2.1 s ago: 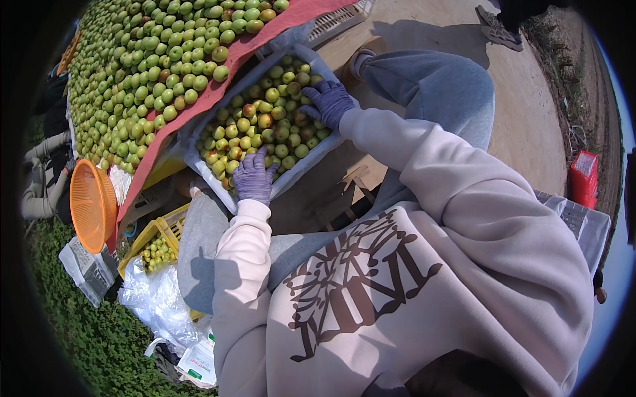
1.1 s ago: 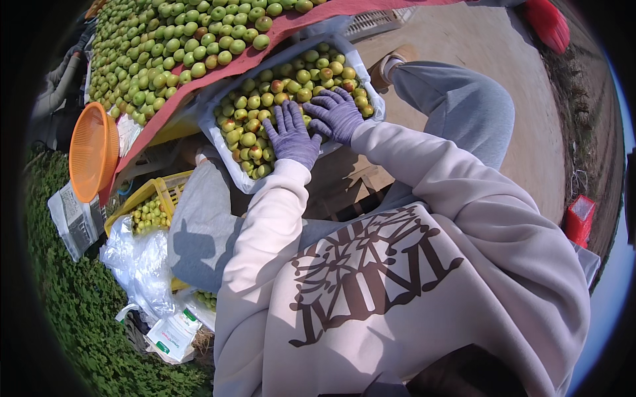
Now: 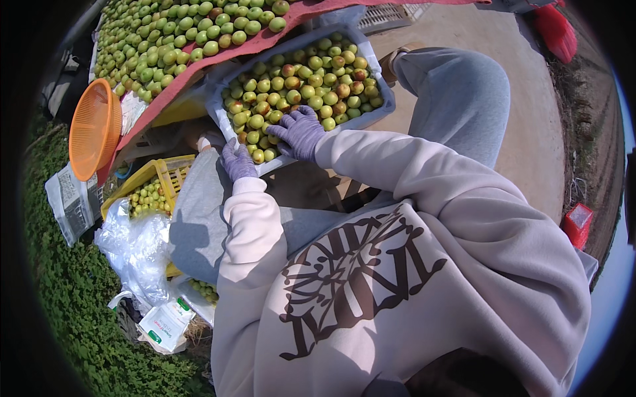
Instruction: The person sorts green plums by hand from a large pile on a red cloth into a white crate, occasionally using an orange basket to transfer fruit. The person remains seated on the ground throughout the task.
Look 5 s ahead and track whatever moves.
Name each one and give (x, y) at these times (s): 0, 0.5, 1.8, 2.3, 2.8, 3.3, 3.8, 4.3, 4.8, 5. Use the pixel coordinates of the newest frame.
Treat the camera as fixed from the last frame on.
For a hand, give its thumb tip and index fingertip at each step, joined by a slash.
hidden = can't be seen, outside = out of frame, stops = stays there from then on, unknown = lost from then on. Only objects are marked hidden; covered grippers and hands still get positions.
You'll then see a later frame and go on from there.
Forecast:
left hand: (244, 146)/(234, 140) (258, 144)/(246, 136) (246, 141)/(234, 136) (240, 127)/(228, 123) (228, 126)/(223, 120) (242, 119)/(228, 108) (250, 114)/(230, 100) (230, 117)/(224, 107) (262, 126)/(256, 111) (260, 123)/(256, 111)
right hand: (282, 146)/(277, 130) (274, 145)/(269, 129) (268, 105)/(255, 98) (264, 124)/(260, 109) (257, 126)/(253, 119) (260, 133)/(251, 123) (268, 95)/(263, 81) (264, 120)/(257, 108) (288, 85)/(284, 68) (289, 82)/(287, 64)

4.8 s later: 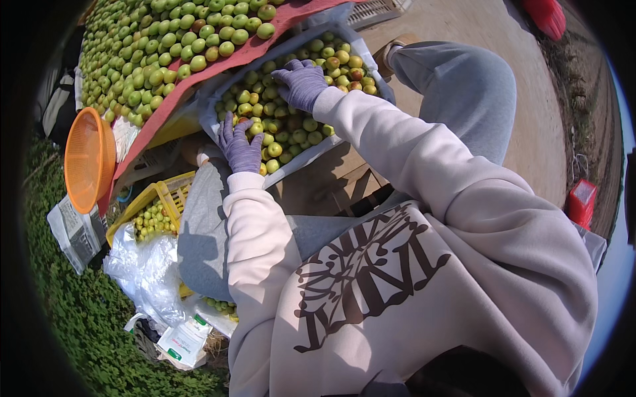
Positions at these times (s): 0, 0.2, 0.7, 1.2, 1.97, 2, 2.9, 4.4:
left hand: (261, 136)/(252, 122) (258, 133)/(252, 122) (257, 135)/(251, 125) (247, 127)/(230, 114) (284, 151)/(267, 140) (285, 151)/(268, 138) (236, 153)/(229, 148) (294, 123)/(282, 95)
right hand: (282, 91)/(277, 74) (284, 89)/(279, 70) (296, 87)/(280, 74) (270, 100)/(256, 93) (305, 118)/(298, 100) (305, 120)/(298, 103) (289, 150)/(285, 133) (309, 103)/(299, 91)

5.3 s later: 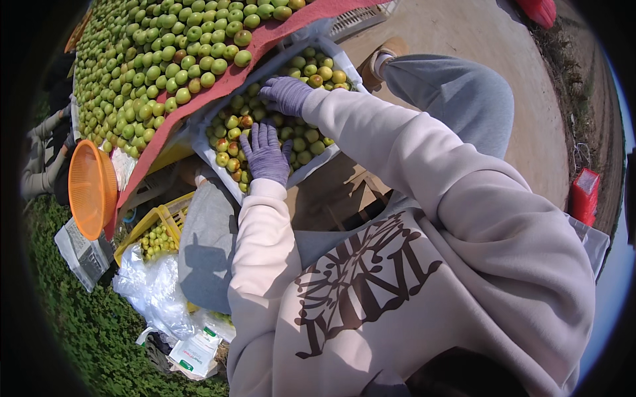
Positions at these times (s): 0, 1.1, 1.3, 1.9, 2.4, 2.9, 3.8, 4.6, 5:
left hand: (287, 143)/(268, 122) (274, 135)/(255, 116) (274, 133)/(253, 115) (277, 136)/(257, 115) (276, 136)/(256, 116) (287, 125)/(265, 103) (269, 95)/(257, 82) (281, 148)/(262, 131) (153, 230)/(147, 233)
right hand: (271, 108)/(260, 97) (278, 115)/(269, 97) (272, 115)/(268, 103) (275, 87)/(269, 72) (274, 74)/(274, 67) (319, 92)/(319, 73) (305, 104)/(304, 85) (306, 93)/(306, 76) (318, 96)/(316, 81)

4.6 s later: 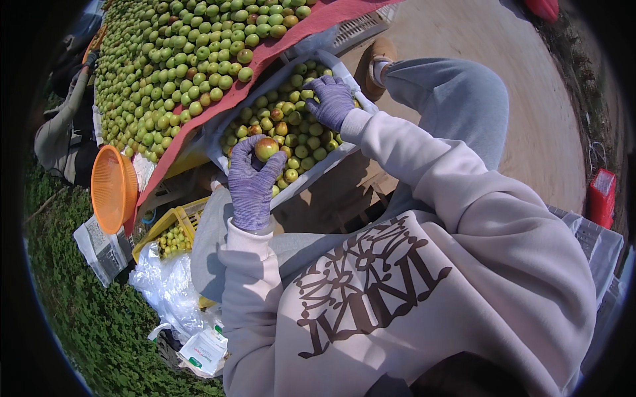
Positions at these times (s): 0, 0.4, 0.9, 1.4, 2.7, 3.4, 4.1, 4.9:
left hand: (279, 153)/(263, 138) (169, 228)/(164, 231) (192, 199)/(186, 195) (223, 188)/(217, 183) (231, 195)/(226, 188) (242, 186)/(238, 180) (243, 183)/(237, 176) (244, 184)/(237, 175)
right hand: (308, 103)/(307, 88) (320, 105)/(318, 92) (307, 69)/(299, 60) (298, 68)/(290, 70) (294, 87)/(284, 81) (329, 98)/(326, 80) (313, 87)/(313, 75) (313, 90)/(314, 78)

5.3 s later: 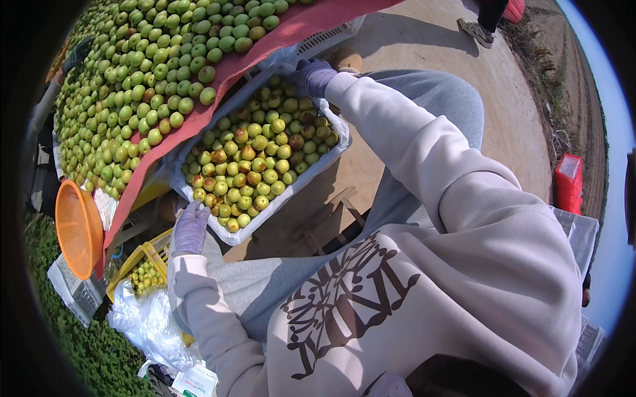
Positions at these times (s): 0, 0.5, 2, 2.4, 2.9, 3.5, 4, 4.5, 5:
left hand: (206, 211)/(198, 202) (208, 211)/(200, 202) (212, 212)/(204, 203) (211, 213)/(201, 202) (207, 211)/(196, 201) (271, 173)/(261, 158) (297, 174)/(273, 147) (278, 175)/(275, 157) (145, 257)/(136, 258)
right hand: (300, 90)/(290, 78) (299, 96)/(285, 84) (293, 90)/(287, 82) (292, 92)/(286, 81) (308, 107)/(298, 99) (296, 138)/(294, 123) (274, 138)/(283, 118) (273, 179)/(279, 172) (260, 148)/(264, 127)

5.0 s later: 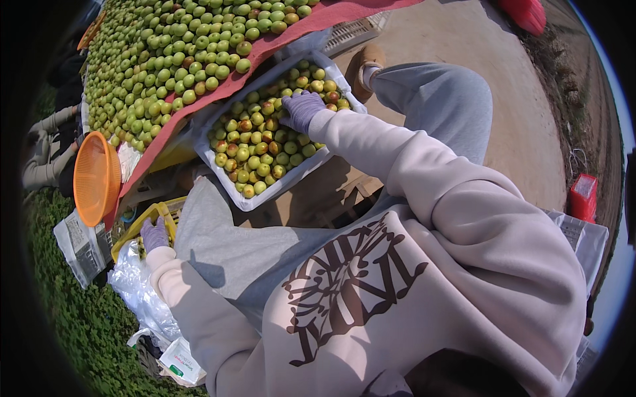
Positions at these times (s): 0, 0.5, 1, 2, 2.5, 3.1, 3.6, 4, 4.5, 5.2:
left hand: (157, 218)/(147, 219) (255, 132)/(249, 113) (282, 113)/(272, 95) (284, 111)/(276, 102) (284, 109)/(276, 98) (296, 131)/(272, 112) (248, 138)/(227, 127) (262, 126)/(248, 117) (260, 128)/(251, 113) (170, 192)/(159, 183)
right hand: (284, 123)/(290, 106) (294, 117)/(299, 98) (295, 118)/(288, 105) (299, 107)/(301, 91) (300, 105)/(302, 89) (293, 106)/(294, 89) (265, 108)/(259, 97) (283, 122)/(281, 113) (288, 126)/(285, 112) (289, 127)/(285, 109)

